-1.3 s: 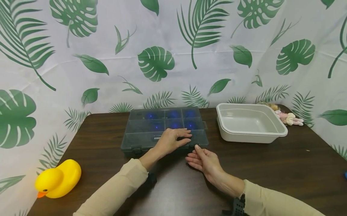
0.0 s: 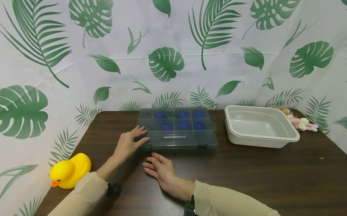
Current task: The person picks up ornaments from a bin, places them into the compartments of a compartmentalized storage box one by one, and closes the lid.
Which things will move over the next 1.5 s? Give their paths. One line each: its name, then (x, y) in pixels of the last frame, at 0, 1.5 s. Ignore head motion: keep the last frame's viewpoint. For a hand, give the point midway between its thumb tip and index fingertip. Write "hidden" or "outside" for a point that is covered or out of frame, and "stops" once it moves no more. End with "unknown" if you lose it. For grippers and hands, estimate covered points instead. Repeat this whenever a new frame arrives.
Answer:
right hand: (154, 156) (149, 150)

